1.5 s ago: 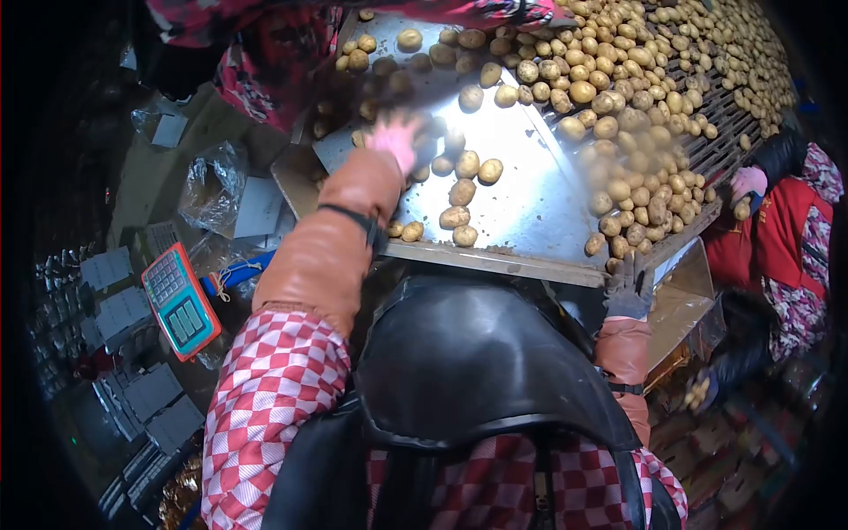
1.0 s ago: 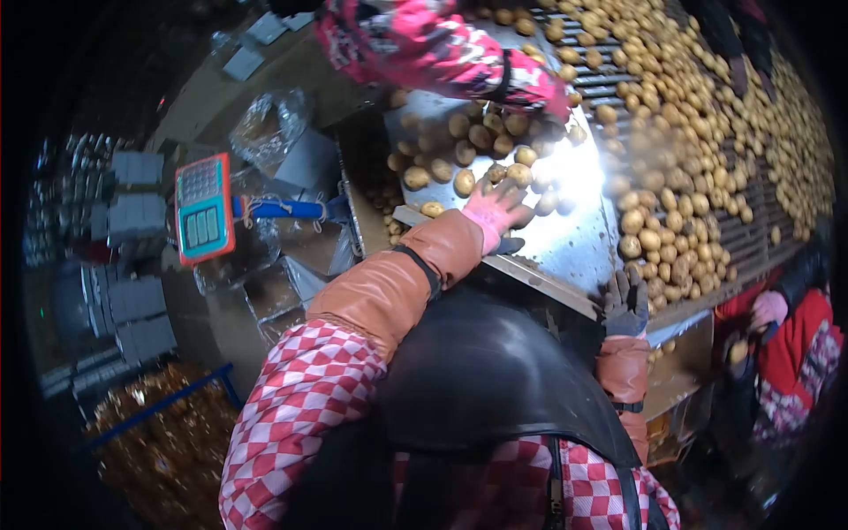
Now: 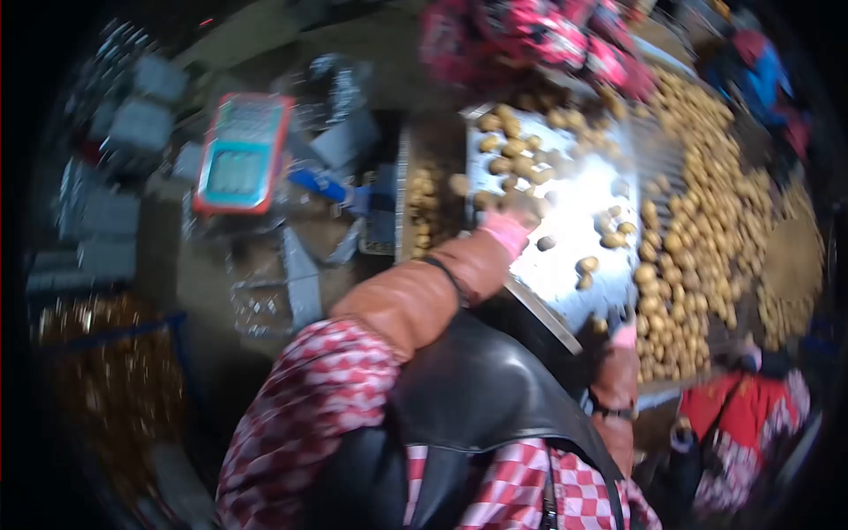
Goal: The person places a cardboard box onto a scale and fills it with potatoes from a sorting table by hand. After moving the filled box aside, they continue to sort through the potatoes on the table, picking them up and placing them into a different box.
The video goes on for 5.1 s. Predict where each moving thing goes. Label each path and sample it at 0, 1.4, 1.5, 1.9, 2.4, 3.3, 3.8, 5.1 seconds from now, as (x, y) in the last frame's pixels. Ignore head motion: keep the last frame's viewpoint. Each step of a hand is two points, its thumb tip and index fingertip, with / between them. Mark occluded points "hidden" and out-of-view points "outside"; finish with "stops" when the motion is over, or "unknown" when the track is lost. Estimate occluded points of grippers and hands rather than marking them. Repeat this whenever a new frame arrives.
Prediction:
blemished potato: hidden hidden hidden hidden hidden (615, 279) (642, 419) hidden
left hand: (520, 240)/(537, 226) (393, 243)/(389, 231) (395, 247)/(390, 235) (391, 254)/(386, 243) (414, 231)/(419, 213) (581, 234)/(595, 224) (586, 207)/(585, 198) (522, 163)/(529, 146)
right hand: (612, 313)/(621, 302) (548, 161)/(558, 150) (545, 141)/(550, 133) (541, 151)/(539, 150) (592, 162)/(590, 152) (644, 282)/(623, 260) (641, 419)/(642, 412) (575, 240)/(567, 224)

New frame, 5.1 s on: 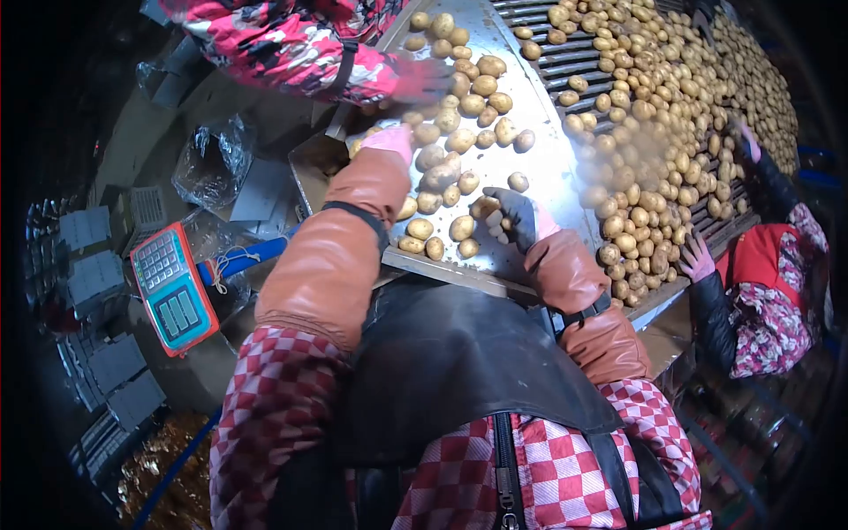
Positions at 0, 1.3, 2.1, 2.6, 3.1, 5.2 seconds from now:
handful of small potatoes: (497, 223) (557, 216) (555, 225) (578, 382) hidden hidden
left hand: (410, 152)/(410, 128) (500, 129)/(500, 110) (534, 131)/(530, 118) (481, 212)/(497, 181) (431, 189)/(448, 166) (357, 243)/(337, 226)
right hand: (497, 210)/(483, 194) (564, 193)/(539, 192) (589, 206)/(548, 195) (577, 375)/(579, 365) (593, 384)/(588, 369) (486, 142)/(480, 146)

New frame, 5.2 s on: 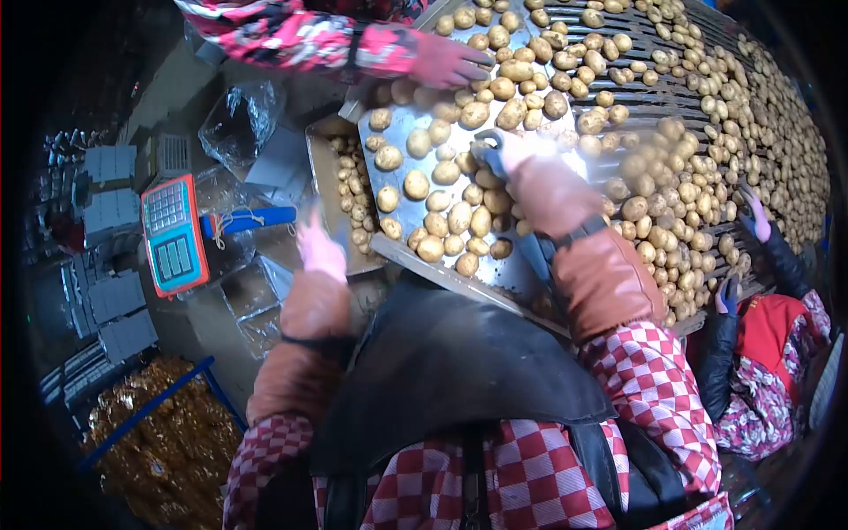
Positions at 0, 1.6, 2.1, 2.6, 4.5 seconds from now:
left hand: (349, 223)/(333, 202) (458, 240)/(469, 221) (402, 224)/(412, 208) (354, 223)/(361, 204) (324, 221)/(323, 220)
right hand: (490, 143)/(486, 147) (633, 342)/(624, 312) (615, 477)/(622, 458) (643, 332)/(637, 311) (449, 288)/(461, 277)

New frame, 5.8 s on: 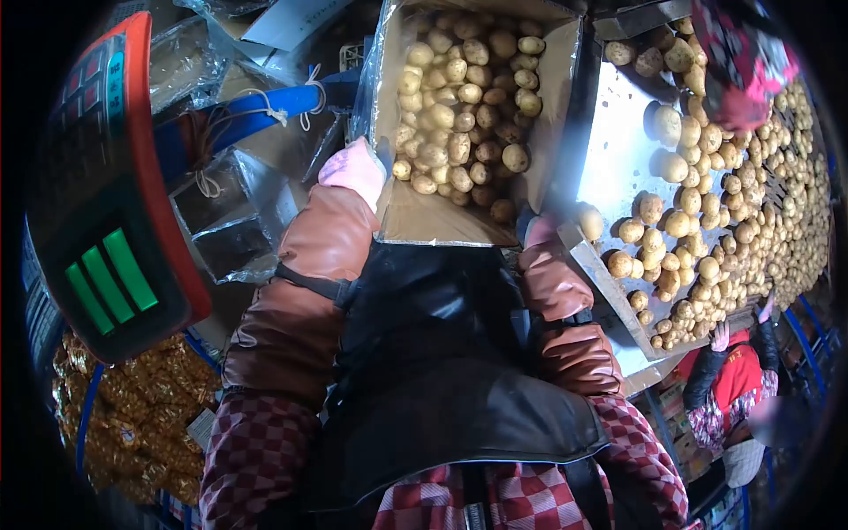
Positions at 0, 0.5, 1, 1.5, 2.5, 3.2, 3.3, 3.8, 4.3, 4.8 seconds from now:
plastic-lined cardboard box: (466, 119) (444, 110) (462, 100) (475, 105) (453, 106) (449, 117) (450, 118) (453, 108) (502, 100) (502, 100)
oblong yellow potato: hidden hidden hidden hidden hidden hidden hidden hidden (501, 290) (583, 319)
left hand: (385, 144)/(369, 147) (394, 155)/(372, 145) (458, 119)/(463, 77) (419, 189)/(428, 150) (476, 161)/(487, 136) (390, 151)/(352, 142) (394, 145)/(367, 144) (391, 139)/(368, 140) (519, 248)/(499, 230) (488, 126)/(483, 98)
right hand: (538, 197)/(530, 193) (542, 183)/(537, 186) (576, 228)/(578, 246) (595, 230)/(589, 247) (576, 244)/(581, 246) (567, 252)/(568, 261) (571, 247)/(571, 260) (548, 253)/(553, 241) (533, 275)/(512, 240) (616, 302)/(582, 292)

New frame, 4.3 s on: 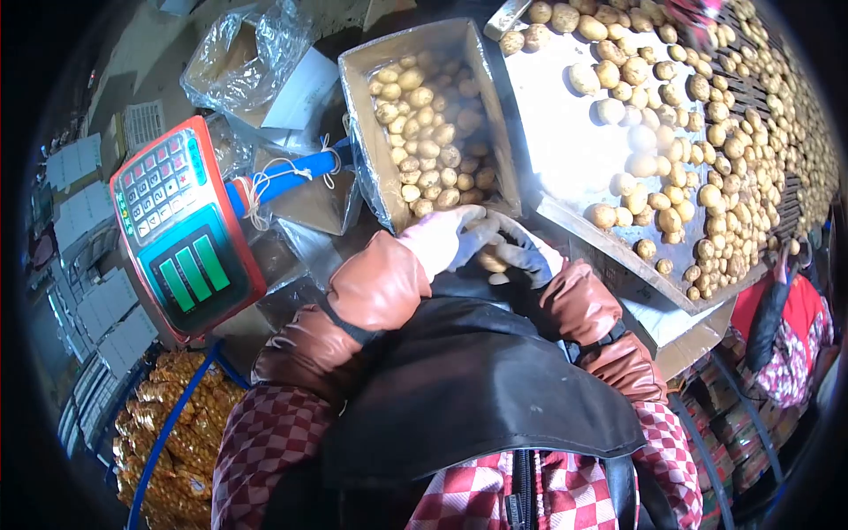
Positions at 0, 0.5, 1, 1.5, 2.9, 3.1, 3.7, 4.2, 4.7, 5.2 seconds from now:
oblong yellow potato: (492, 261) (575, 271) (649, 276) (676, 256) (703, 302) (726, 331) hidden hidden hidden hidden
left hand: (489, 220)/(479, 216) (460, 144)/(451, 125) (455, 158)/(444, 146) (684, 234)/(664, 223) (718, 300)/(723, 277) (729, 304)/(730, 281) (708, 198)/(712, 166) (692, 211)/(699, 194) (670, 191)/(677, 176) (703, 172)/(718, 172)
right hand: (509, 239)/(494, 222) (600, 246)/(567, 246) (669, 251)/(636, 249) (704, 243)/(679, 218) (732, 299)/(717, 268) (729, 333)/(737, 300) (720, 325)/(726, 319) (712, 261)/(715, 241) (739, 197)/(739, 192) (764, 254)/(761, 230)

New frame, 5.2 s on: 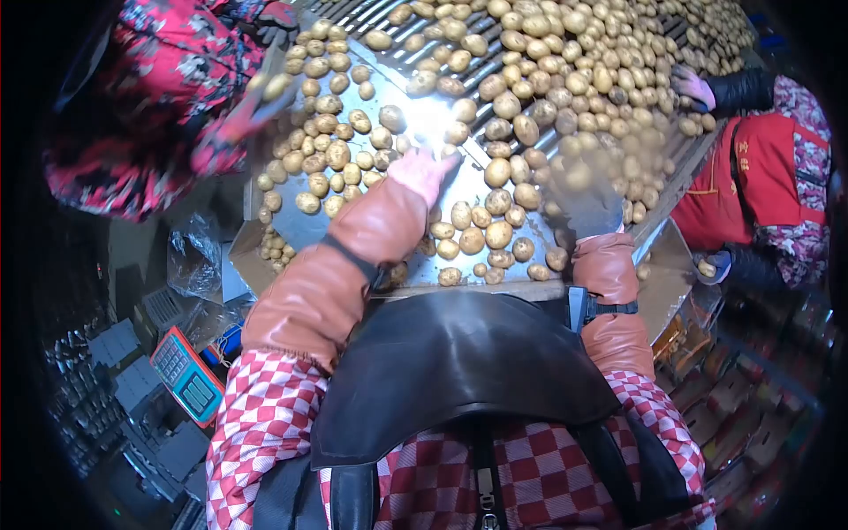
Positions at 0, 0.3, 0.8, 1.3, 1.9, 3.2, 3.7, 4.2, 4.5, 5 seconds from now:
left hand: (430, 181)/(463, 157) (460, 161)/(473, 150) (412, 247)/(420, 229) (384, 257)/(383, 227) (460, 203)/(466, 184) (373, 291)/(364, 262) (375, 192)/(364, 164) (378, 183)/(371, 152) (295, 253)/(272, 232) (398, 154)/(394, 136)
right hand: (604, 175)/(589, 151) (578, 200)/(569, 187) (468, 285)/(471, 288) (485, 240)/(477, 223) (571, 249)/(577, 232) (382, 288)/(356, 259) (445, 240)/(437, 218) (476, 222)/(470, 201) (481, 207)/(472, 184) (496, 212)/(490, 191)

